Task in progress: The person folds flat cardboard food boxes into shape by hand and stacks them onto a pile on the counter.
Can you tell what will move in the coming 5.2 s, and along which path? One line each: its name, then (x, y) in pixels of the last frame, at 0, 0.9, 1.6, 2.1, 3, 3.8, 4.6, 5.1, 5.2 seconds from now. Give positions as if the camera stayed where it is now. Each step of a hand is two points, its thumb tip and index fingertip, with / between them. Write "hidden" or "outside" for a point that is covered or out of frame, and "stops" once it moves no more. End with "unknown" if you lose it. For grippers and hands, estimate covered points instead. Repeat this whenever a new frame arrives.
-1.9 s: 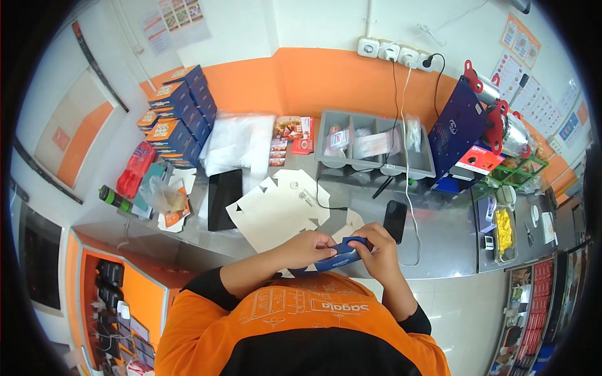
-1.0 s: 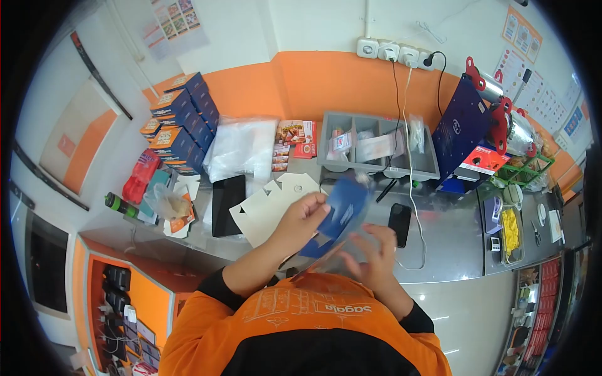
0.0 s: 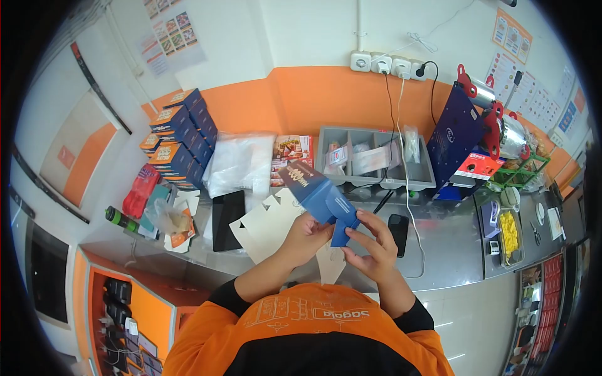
blue and orange cardboard food box: (326, 211) (373, 224) (335, 275) (333, 252) (332, 261) (316, 233) (308, 239) (348, 225) (348, 226)
left hand: (336, 227)/(340, 210) (323, 253)/(346, 246) (326, 279)/(330, 274) (321, 261)/(319, 268) (330, 268)/(328, 276) (315, 223)/(318, 213) (334, 248)/(335, 228) (255, 244)/(274, 217) (241, 229)/(252, 200)
right hand: (344, 248)/(348, 232) (410, 208)/(404, 201) (353, 262)/(348, 260) (359, 248)/(357, 245) (344, 262)/(347, 254) (344, 262)/(337, 251) (343, 249)/(340, 233) (376, 238)/(364, 237) (376, 238)/(363, 238)

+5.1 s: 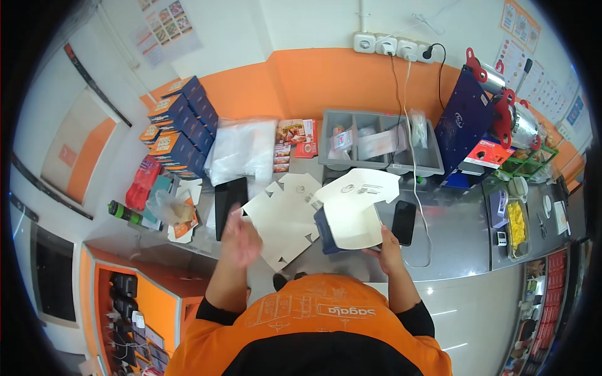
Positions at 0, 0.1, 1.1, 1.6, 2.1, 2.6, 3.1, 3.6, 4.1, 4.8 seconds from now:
blue and orange cardboard food box: (354, 212) (354, 214) (312, 238) (311, 246) (336, 248) (333, 248) (300, 242) (325, 242) (327, 237) (327, 231)
left hand: (255, 237)/(275, 207) (241, 221)/(252, 189) (291, 207)/(302, 211) (289, 218)/(297, 221) (312, 209)/(320, 203) (306, 221)/(317, 216) (279, 218)/(285, 209) (298, 253)/(305, 247) (314, 245)/(304, 228) (310, 254)/(292, 228)
right hand: (383, 227)/(371, 225) (383, 227)/(369, 226) (372, 216)/(358, 211) (328, 213)/(323, 210) (367, 210)/(360, 204) (356, 218)/(356, 208) (323, 217)/(325, 204) (360, 247)/(348, 240) (345, 239)/(354, 219) (359, 246)/(371, 220)

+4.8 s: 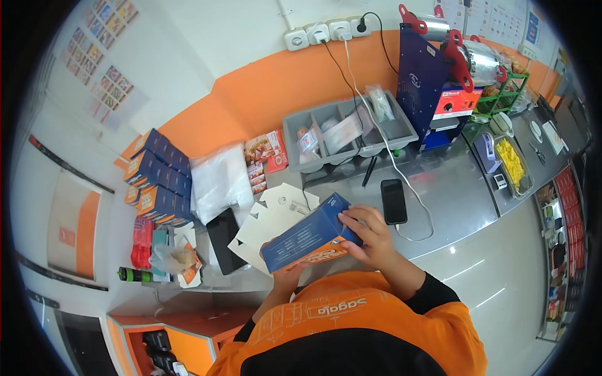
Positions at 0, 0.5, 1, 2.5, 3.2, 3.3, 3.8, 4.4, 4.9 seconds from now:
blue and orange cardboard food box: (310, 239) (307, 243) (307, 242) (338, 255) stops
left hand: (305, 264)/(281, 244) (298, 270)/(278, 243) (285, 249)/(270, 233) (322, 263)/(310, 241) (330, 269)/(334, 250) (330, 268)/(334, 251) (324, 272)/(327, 253) (324, 277)/(332, 260) (339, 271)/(331, 253)
right hand: (341, 246)/(343, 218) (343, 245)/(345, 221) (332, 249)/(336, 214) (355, 252)/(357, 228) (358, 264)/(348, 249) (358, 266)/(349, 250) (359, 263)/(350, 251) (360, 266)/(349, 255) (349, 269)/(350, 250)

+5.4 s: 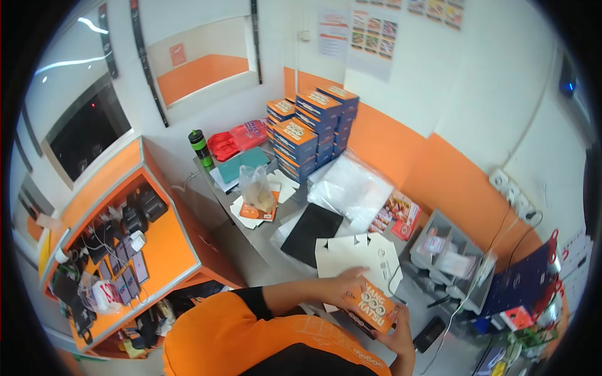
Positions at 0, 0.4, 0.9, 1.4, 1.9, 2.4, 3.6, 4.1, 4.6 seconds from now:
blue and orange cardboard food box: (370, 305) (317, 156) (297, 120) stops
blue and orange cardboard food box: (357, 260) (357, 260) (357, 260) (357, 260) (363, 269) (355, 278) (362, 311) (365, 306) (374, 289)
left hand: (351, 305)/(358, 290) (242, 229)/(242, 219) (197, 234)/(197, 227) (220, 226)/(222, 219) (277, 245)/(284, 240) (313, 243)/(325, 224) (376, 315)/(368, 319) (367, 313)/(369, 310) (395, 271)/(396, 273)
right hand: (371, 332)/(391, 313) (319, 179)/(335, 164) (292, 135)/(302, 122) (321, 207)/(330, 209) (318, 278)/(337, 273) (351, 293)/(351, 293) (393, 323)/(402, 317) (382, 319)/(385, 312) (359, 303)/(382, 292)

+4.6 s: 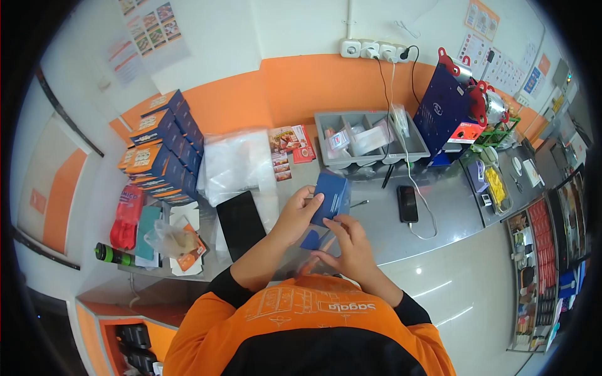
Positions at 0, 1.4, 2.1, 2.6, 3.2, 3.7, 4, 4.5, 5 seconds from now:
blue and orange cardboard food box: (325, 221) (312, 220) (324, 215) (352, 226) (315, 259) (315, 250) (313, 250) (304, 261) (283, 227)
left hand: (322, 196)/(326, 196) (331, 229)/(330, 216) (333, 246)/(343, 230) (309, 252)/(320, 246) (303, 272)/(298, 272) (311, 256)/(315, 265) (313, 261)/(315, 269) (312, 271)/(313, 270) (301, 228)/(295, 214)
right hand: (322, 248)/(329, 224) (342, 244)/(339, 231) (353, 224)/(357, 203) (377, 188)/(369, 186) (329, 250)/(327, 244) (334, 244)/(335, 233) (326, 250)/(328, 239) (319, 260)/(314, 253) (308, 260)/(320, 242)

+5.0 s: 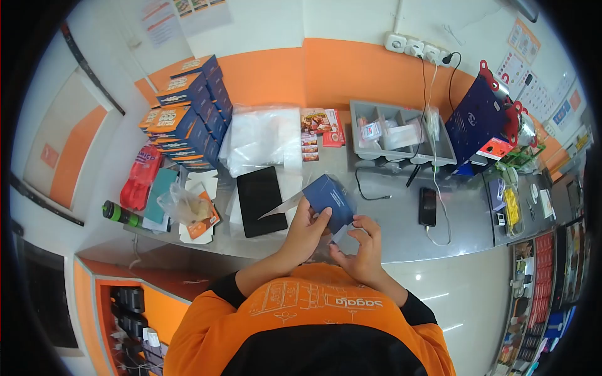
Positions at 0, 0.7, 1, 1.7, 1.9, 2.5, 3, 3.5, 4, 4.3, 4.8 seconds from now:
blue and orange cardboard food box: (323, 207) (303, 224) (303, 228) (337, 218) (354, 204) (332, 223) (327, 226) (330, 236) (342, 227) (339, 234) (341, 244)
left hand: (330, 212)/(325, 197) (329, 229)/(332, 215) (338, 232)/(338, 216) (331, 253)/(346, 229) (239, 218)/(263, 205) (325, 221)/(324, 181) (305, 190)/(314, 196) (314, 198)/(322, 204) (322, 200)/(327, 202) (321, 186)/(327, 180) (324, 199)/(328, 199)
right hand: (332, 245)/(350, 229) (340, 243)/(343, 227) (340, 245)/(343, 230) (368, 212)/(373, 198) (380, 211)/(367, 213) (358, 219)/(348, 226) (390, 197)/(369, 193) (375, 205)/(360, 189) (366, 194)/(355, 198) (373, 198)/(359, 200) (373, 201)/(367, 198)

